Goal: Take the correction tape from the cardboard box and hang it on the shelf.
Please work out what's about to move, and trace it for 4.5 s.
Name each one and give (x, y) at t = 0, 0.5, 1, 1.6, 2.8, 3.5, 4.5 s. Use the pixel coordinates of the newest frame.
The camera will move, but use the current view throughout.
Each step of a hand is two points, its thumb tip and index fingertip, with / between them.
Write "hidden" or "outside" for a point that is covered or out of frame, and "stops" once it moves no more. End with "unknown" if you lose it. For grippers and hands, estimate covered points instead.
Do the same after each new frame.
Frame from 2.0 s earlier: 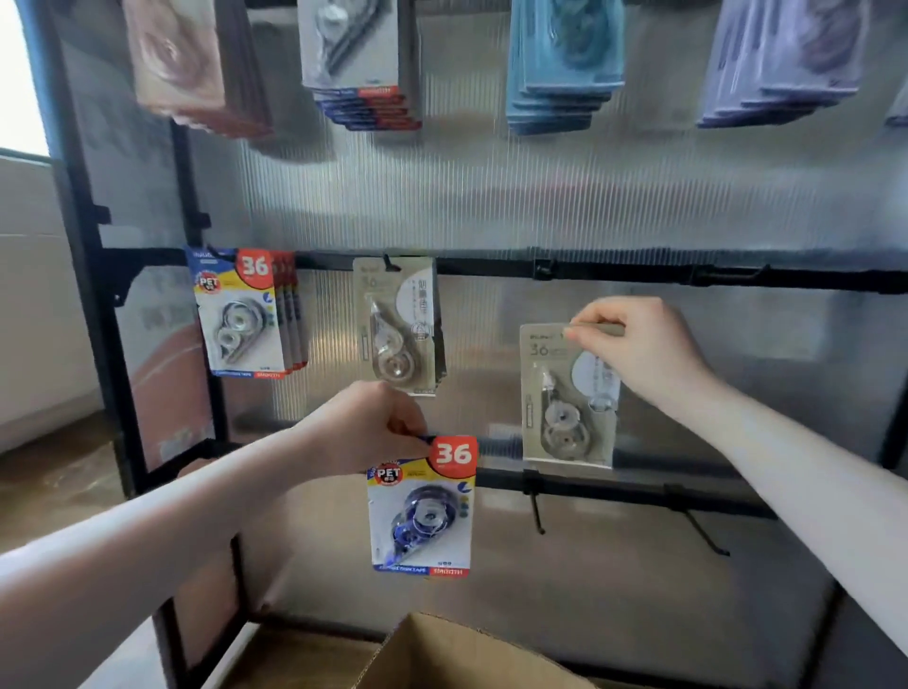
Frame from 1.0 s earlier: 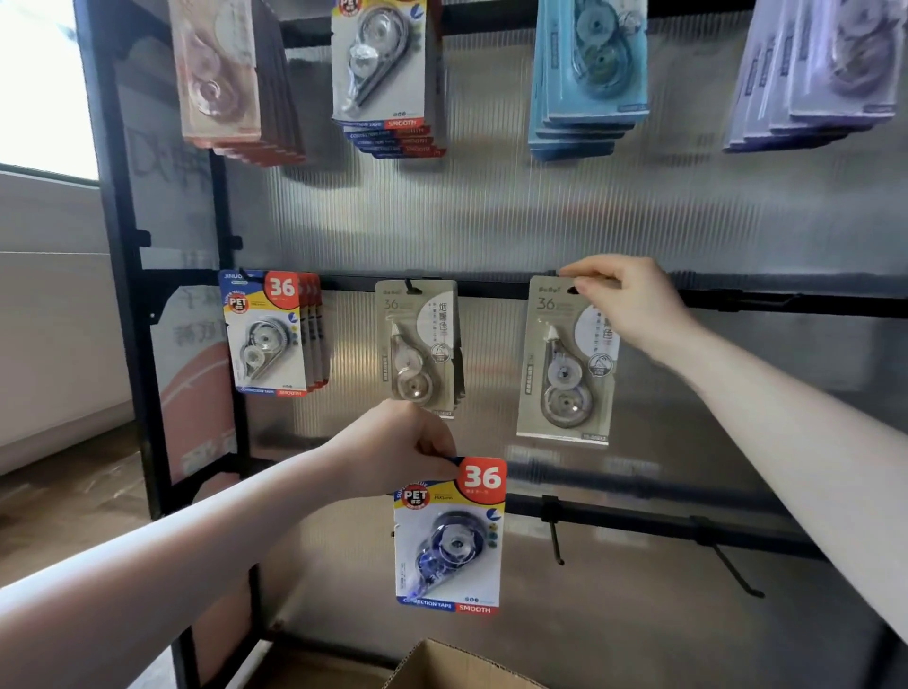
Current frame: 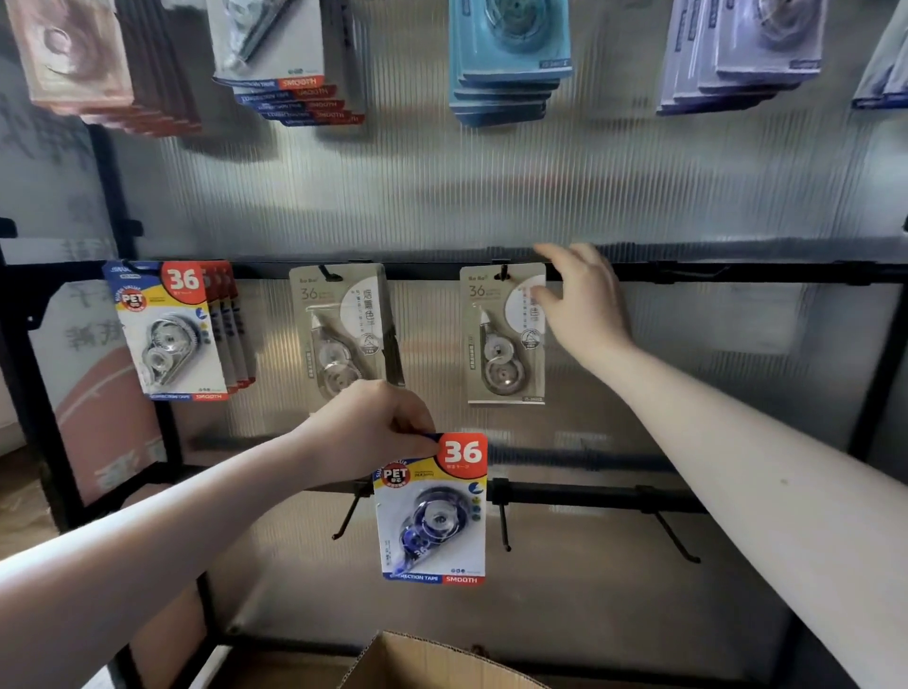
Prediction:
blue and red correction tape pack: (431, 509) (642, 217) outside outside outside outside outside
left hand: (441, 443)/(437, 444) (642, 171)/(635, 175) outside outside outside outside outside
right hand: (542, 281)/(539, 241) (732, 249)/(704, 245) outside outside outside outside outside

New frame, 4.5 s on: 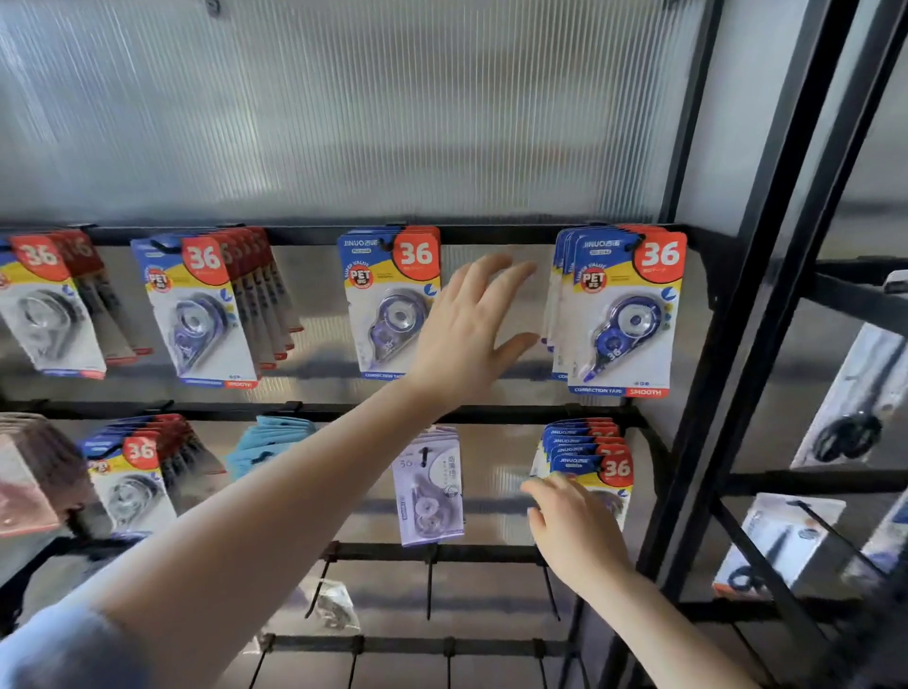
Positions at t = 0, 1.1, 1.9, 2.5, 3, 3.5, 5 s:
beige correction tape pack: hidden outside outside outside outside outside (299, 677)
left hand: (531, 331)/(522, 269) outside outside outside outside outside outside
right hand: (529, 490)/(516, 470) outside outside outside outside outside (297, 608)/(297, 602)

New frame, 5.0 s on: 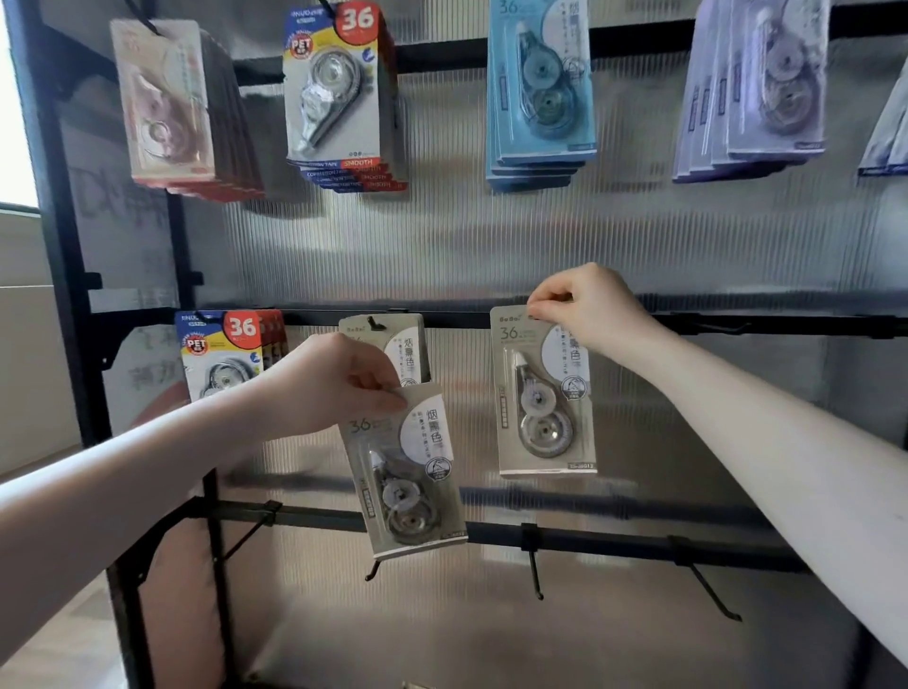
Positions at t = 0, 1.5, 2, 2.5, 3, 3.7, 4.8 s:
beige correction tape pack: (404, 472) (535, 392) (536, 386) (520, 394) (534, 382) stops
left hand: (404, 404)/(401, 402) (533, 320)/(526, 317) (539, 308)/(546, 309) (530, 302)/(542, 303) (513, 323)/(541, 306) (472, 468)/(476, 409) outside
right hand: (527, 303)/(521, 308) (619, 369)/(612, 330) (643, 424)/(628, 381) (630, 452)/(625, 432) (631, 467)/(624, 454) (593, 516)/(585, 500) outside

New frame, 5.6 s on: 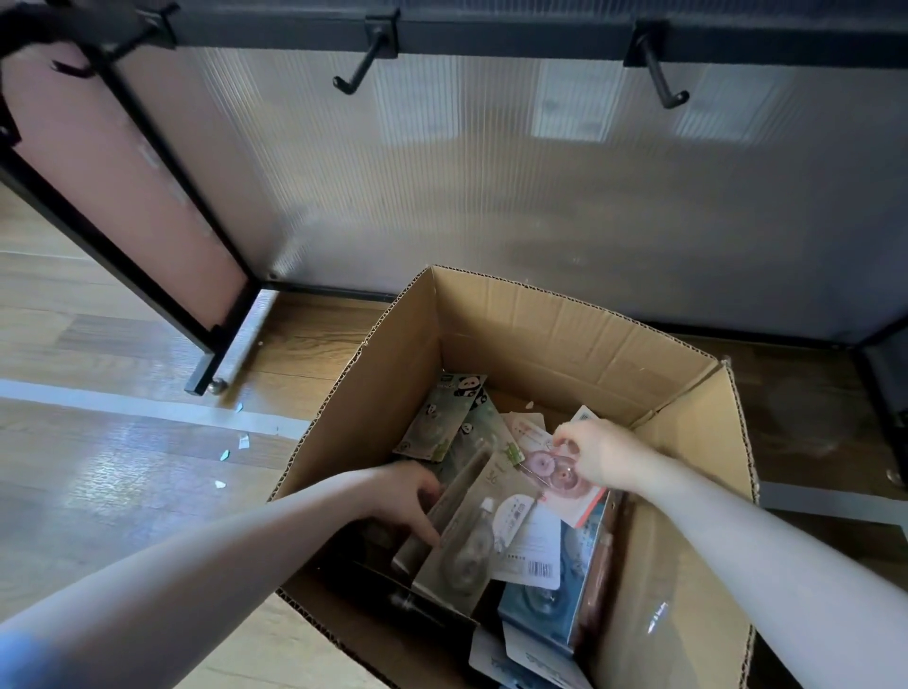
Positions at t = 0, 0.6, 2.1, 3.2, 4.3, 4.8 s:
beige correction tape pack: (477, 537) (488, 524) (562, 466) hidden hidden hidden
beige correction tape pack: (441, 511) (446, 507) (442, 470) hidden hidden hidden
left hand: (441, 544)/(435, 521) (469, 459)/(515, 440) (446, 416)/(453, 419) unknown
right hand: (574, 454)/(557, 445) (540, 502)/(547, 503) (580, 378)/(570, 387) unknown

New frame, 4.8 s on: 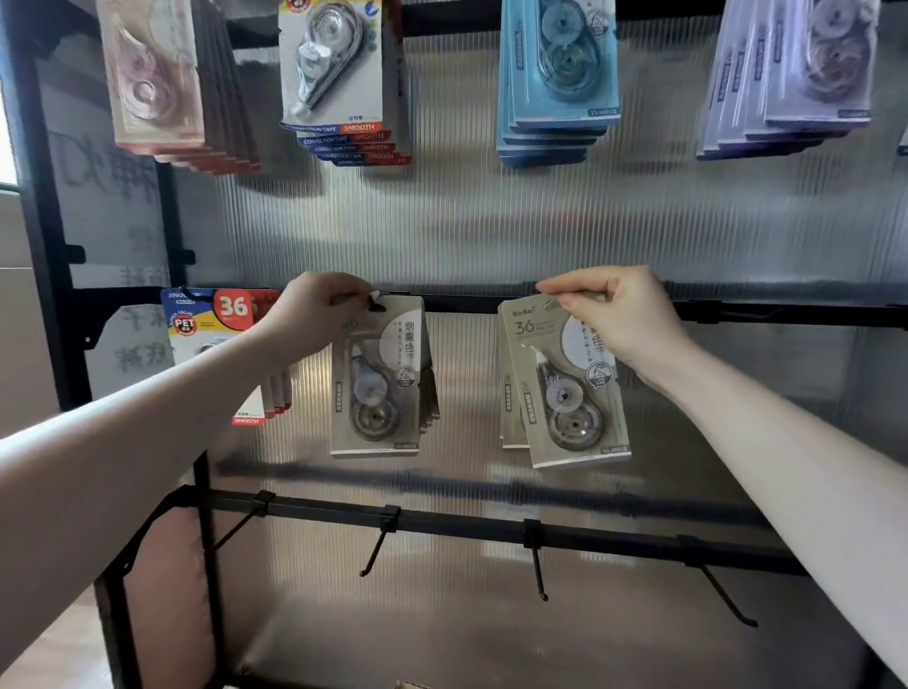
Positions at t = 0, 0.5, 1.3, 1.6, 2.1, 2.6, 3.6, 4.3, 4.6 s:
beige correction tape pack: (569, 379) (560, 380) (547, 369) stops
left hand: (361, 294)/(375, 287) (357, 297)/(380, 294) (353, 389)/(316, 328) (363, 566)/(343, 509) outside outside outside outside outside
right hand: (561, 295)/(539, 274) (558, 301)/(540, 283) (591, 394)/(611, 339) (584, 595)/(582, 545) outside outside outside outside outside

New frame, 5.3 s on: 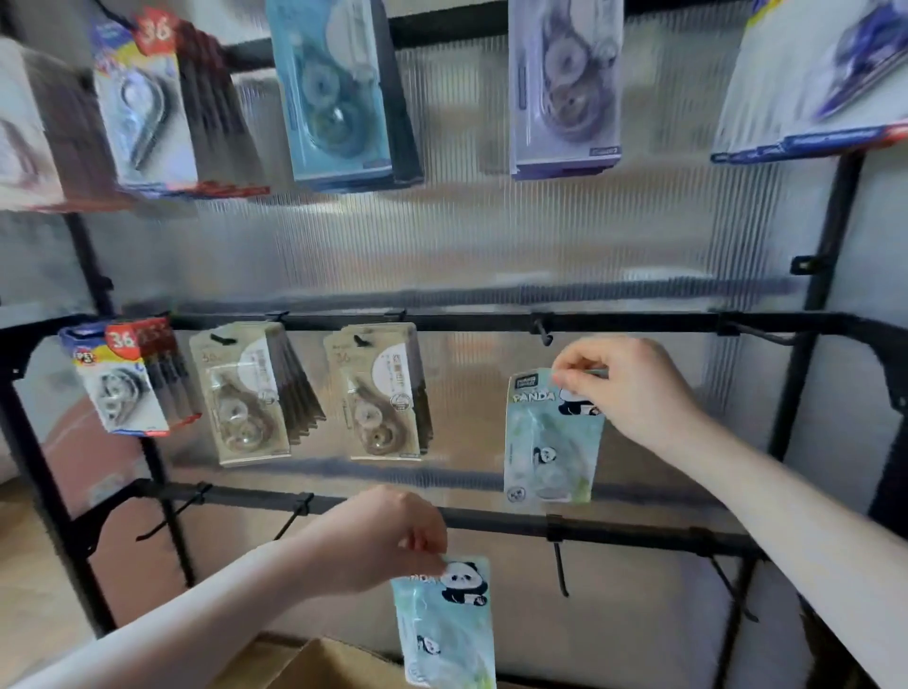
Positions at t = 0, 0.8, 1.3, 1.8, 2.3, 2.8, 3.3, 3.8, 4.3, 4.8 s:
green panda correction tape pack: (553, 436) (562, 410) (537, 399) (563, 381) hidden hidden hidden hidden hidden hidden
green panda correction tape pack: (445, 625) (467, 593) (448, 597) (511, 451) (549, 401) (549, 406) (542, 387) (541, 383) hidden hidden
left hand: (452, 556)/(444, 558) (470, 520)/(467, 521) (453, 518)/(452, 521) (510, 372)/(517, 371) (545, 324)/(556, 317) (532, 334)/(552, 323) (529, 328)/(549, 314) (420, 523)/(425, 480) outside outside
right hand: (551, 374)/(552, 385) (551, 315)/(536, 321) (555, 332)/(536, 328) (591, 320)/(581, 294) (638, 345)/(626, 319) (628, 367)/(618, 339) (604, 410)/(594, 381) (516, 524)/(506, 511) outside outside

